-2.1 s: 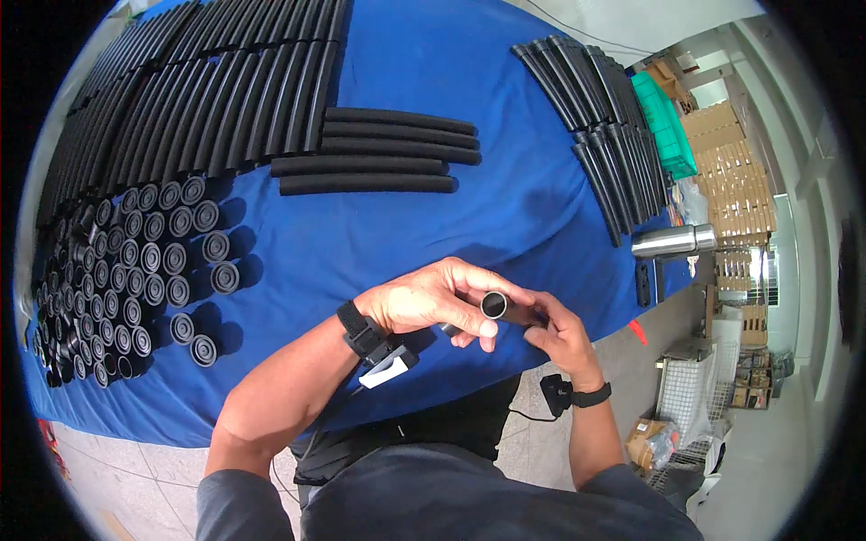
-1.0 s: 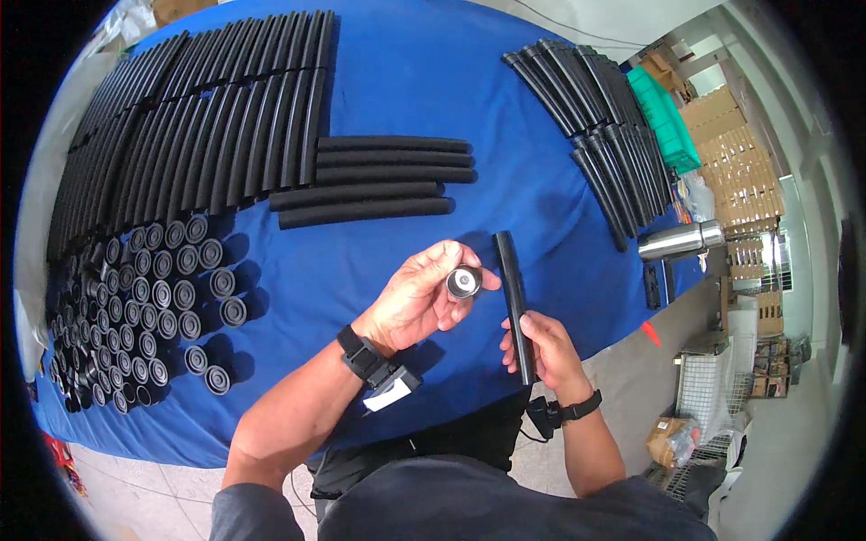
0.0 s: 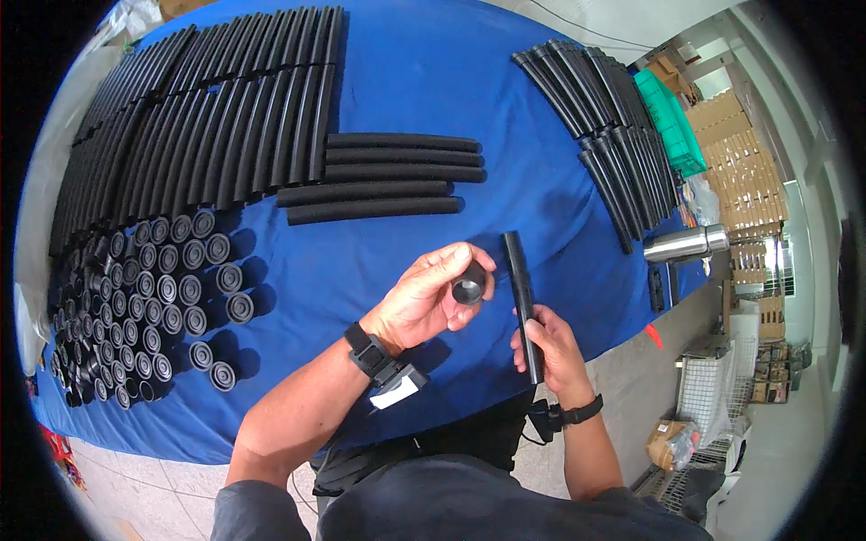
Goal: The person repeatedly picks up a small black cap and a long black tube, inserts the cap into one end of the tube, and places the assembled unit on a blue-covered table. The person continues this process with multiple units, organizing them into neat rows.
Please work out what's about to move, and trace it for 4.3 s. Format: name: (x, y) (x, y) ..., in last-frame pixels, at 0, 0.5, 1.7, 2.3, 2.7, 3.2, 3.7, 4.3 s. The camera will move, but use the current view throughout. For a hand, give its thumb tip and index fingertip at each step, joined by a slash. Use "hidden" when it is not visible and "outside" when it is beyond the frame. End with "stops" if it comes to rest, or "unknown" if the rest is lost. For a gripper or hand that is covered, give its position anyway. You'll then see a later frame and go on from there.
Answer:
long black tube: (525, 307) (475, 350) (457, 332) (454, 339) (456, 334) (484, 341) (474, 336) (485, 349)
small black cap: (468, 284) (432, 260) (420, 258) (418, 265) (416, 263) (451, 270) (437, 271) (444, 265)
left hand: (457, 241)/(486, 261) (417, 211)/(441, 244) (390, 212)/(431, 253) (388, 207)/(428, 249) (388, 208)/(426, 247) (492, 283)/(481, 278) (475, 268)/(456, 286) (480, 267)/(469, 274)
right hand: (531, 319)/(517, 319) (498, 371)/(467, 361) (468, 370)/(466, 347) (467, 381)/(471, 351) (467, 380)/(473, 351) (490, 383)/(498, 354) (487, 383)/(494, 351) (522, 375)/(487, 371)

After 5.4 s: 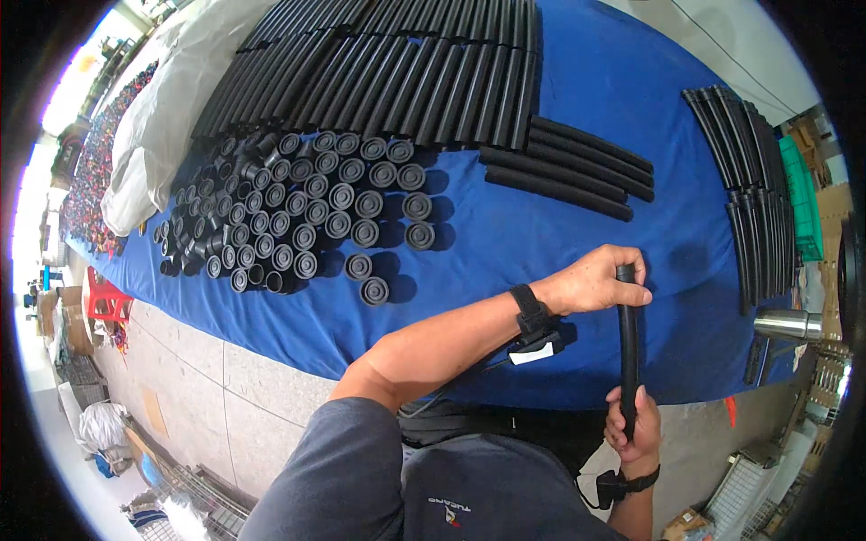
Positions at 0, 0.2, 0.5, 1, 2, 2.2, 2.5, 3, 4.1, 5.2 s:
long black tube: (629, 352) (630, 351) (631, 351) (631, 350) (627, 349) (627, 350) (626, 351) (627, 350) (633, 337) (629, 331)
small black cap: (625, 273) (627, 273) (627, 272) (627, 268) (623, 266) (624, 267) (622, 268) (625, 269) (618, 256) (614, 249)
left hand: (652, 299)/(639, 291) (651, 300)/(638, 290) (652, 299)/(639, 290) (652, 289)/(642, 284) (651, 286)/(639, 281) (651, 287)/(640, 282) (653, 285)/(641, 282) (651, 278)/(633, 287) (647, 263)/(631, 274) (646, 257)/(633, 264)
right hand: (648, 384)/(613, 398) (648, 384)/(612, 397) (648, 385)/(615, 398) (649, 386)/(620, 384) (644, 381)/(616, 385) (646, 379)/(615, 380) (641, 381)/(615, 385) (638, 387)/(618, 383) (636, 396)/(631, 382) (624, 398)/(630, 381)

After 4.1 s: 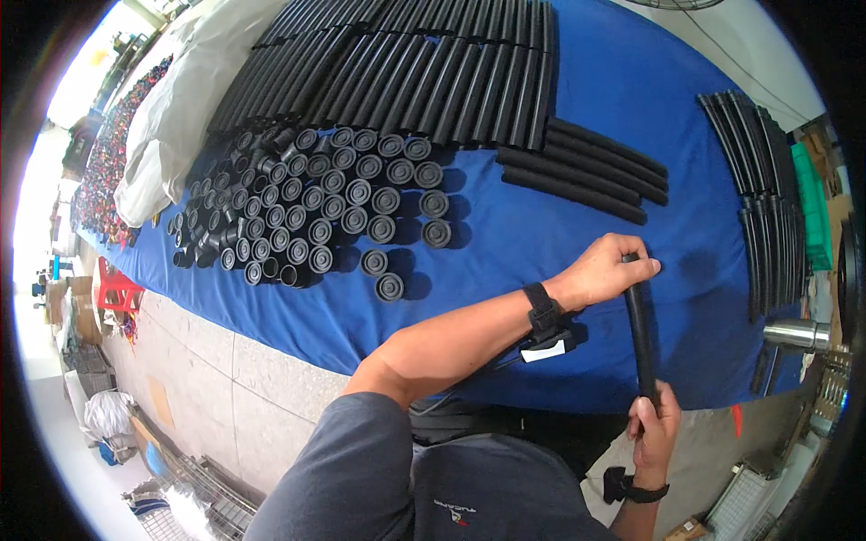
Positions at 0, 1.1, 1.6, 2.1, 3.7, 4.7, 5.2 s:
long black tube: (643, 339) (639, 334) (641, 336) (645, 334) (646, 333) (647, 330) (635, 324)
small black cap: (629, 258) (625, 251) (627, 253) (626, 253) (624, 250) (624, 250) (607, 249)
left hand: (658, 266)/(642, 277) (657, 260)/(643, 267) (656, 261)/(643, 270) (656, 259)/(643, 271) (655, 253)/(641, 267) (654, 254)/(641, 266) (636, 248)/(626, 259)
right hand: (643, 399)/(639, 384) (632, 400)/(638, 384) (637, 397)/(643, 385) (652, 391)/(653, 383) (650, 390)/(655, 376) (655, 387)/(657, 379) (640, 378)/(654, 358)

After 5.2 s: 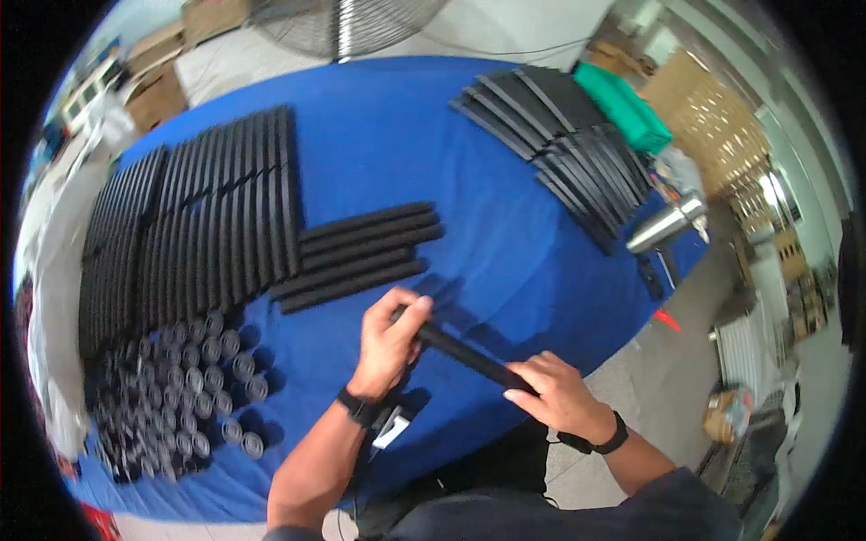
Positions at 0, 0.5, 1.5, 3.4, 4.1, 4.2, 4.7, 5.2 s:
long black tube: (471, 358) (534, 154) (550, 100) hidden hidden hidden hidden hidden
small black cap: (403, 316) (498, 118) (522, 73) hidden hidden hidden hidden hidden
long black tube: (353, 285) (353, 285) (353, 285) (387, 342) (431, 293) stops
left hand: (429, 300)/(427, 313) (438, 314)/(437, 294) (453, 342)/(454, 323) (364, 350)/(382, 325) (246, 382)/(231, 386) (245, 387)/(232, 391) (249, 462)/(236, 422) (271, 452)/(250, 422)
right hand: (513, 394)/(515, 370) (569, 201)/(578, 196) (564, 125)/(573, 121) (449, 282)/(427, 286) (445, 318)/(423, 312) stops

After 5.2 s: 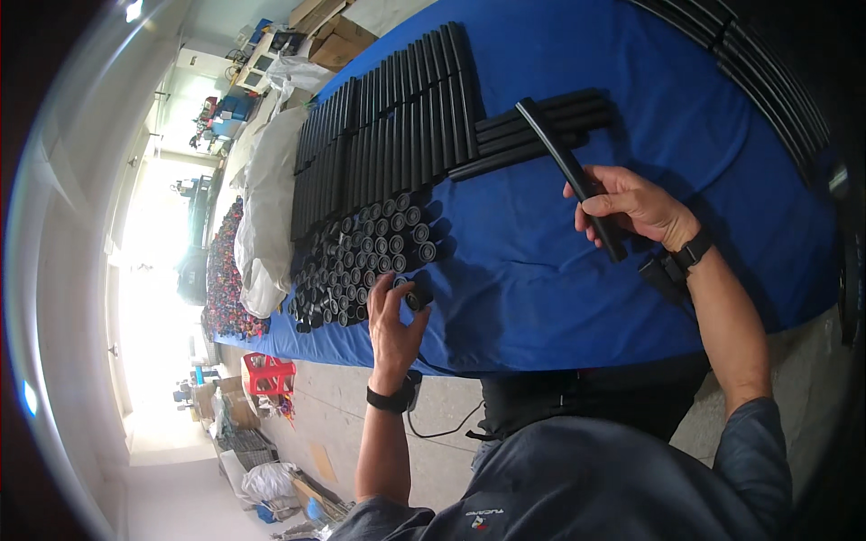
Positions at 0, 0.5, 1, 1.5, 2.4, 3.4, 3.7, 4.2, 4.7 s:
long black tube: (576, 176) (571, 168) (642, 208) (639, 259) (625, 253) (653, 245) (641, 250) (667, 239) (672, 241)
small black cap: (417, 298) (503, 197) (583, 225) (592, 269) (590, 266) (602, 270) (595, 268) (609, 230) (602, 213)
left hand: (427, 309)/(414, 279) (481, 194)/(520, 176) (587, 196)/(596, 188) (596, 271)/(633, 240) (596, 248)/(633, 229) (609, 252)/(640, 222) (597, 246)/(637, 218) (587, 196)/(618, 176) (564, 176)/(582, 191)
right hand: (586, 202)/(571, 196) (590, 196)/(570, 188) (646, 257)/(632, 233) (653, 281)/(674, 256) (641, 284)/(648, 258) (671, 271)/(694, 240) (670, 287)/(679, 261) (680, 268)/(668, 263) (682, 262)/(667, 262)

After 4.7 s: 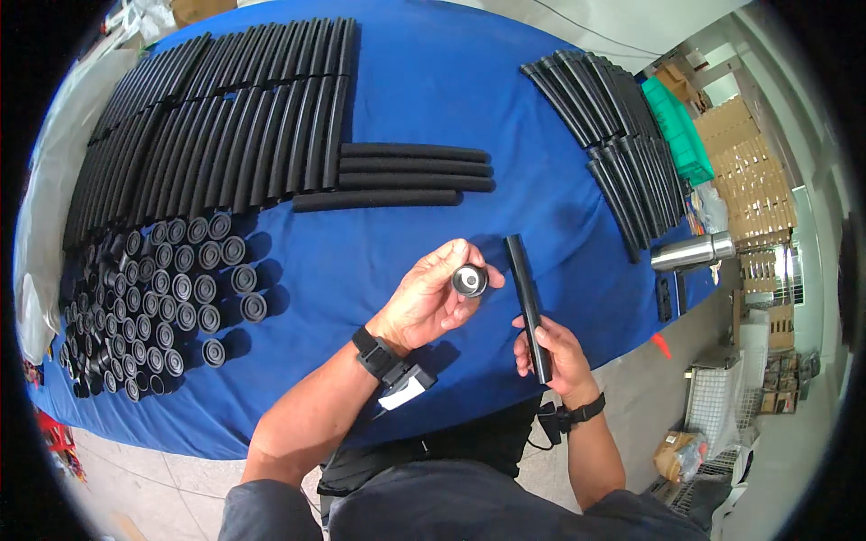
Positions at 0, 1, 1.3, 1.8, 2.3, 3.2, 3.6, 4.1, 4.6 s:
long black tube: (530, 308) (475, 342) (465, 340) (460, 333) (461, 325) (452, 338) (458, 339) (474, 355) (482, 357)
small black cap: (470, 280) (437, 258) (429, 259) (428, 262) (427, 255) (411, 267) (419, 273) (441, 288) (447, 288)
left hand: (455, 241)/(476, 262) (429, 220)/(442, 248) (420, 213)/(437, 248) (419, 219)/(432, 251) (404, 216)/(442, 245) (396, 215)/(418, 254) (396, 211)/(435, 250) (467, 257)/(451, 284) (466, 249)/(459, 277)
right hand: (541, 326)/(518, 324) (493, 364)/(464, 353) (486, 365)/(459, 360) (476, 365)/(465, 358) (474, 365)/(476, 345) (462, 390)/(478, 338) (470, 382)/(478, 332) (489, 384)/(466, 357) (510, 371)/(466, 360)

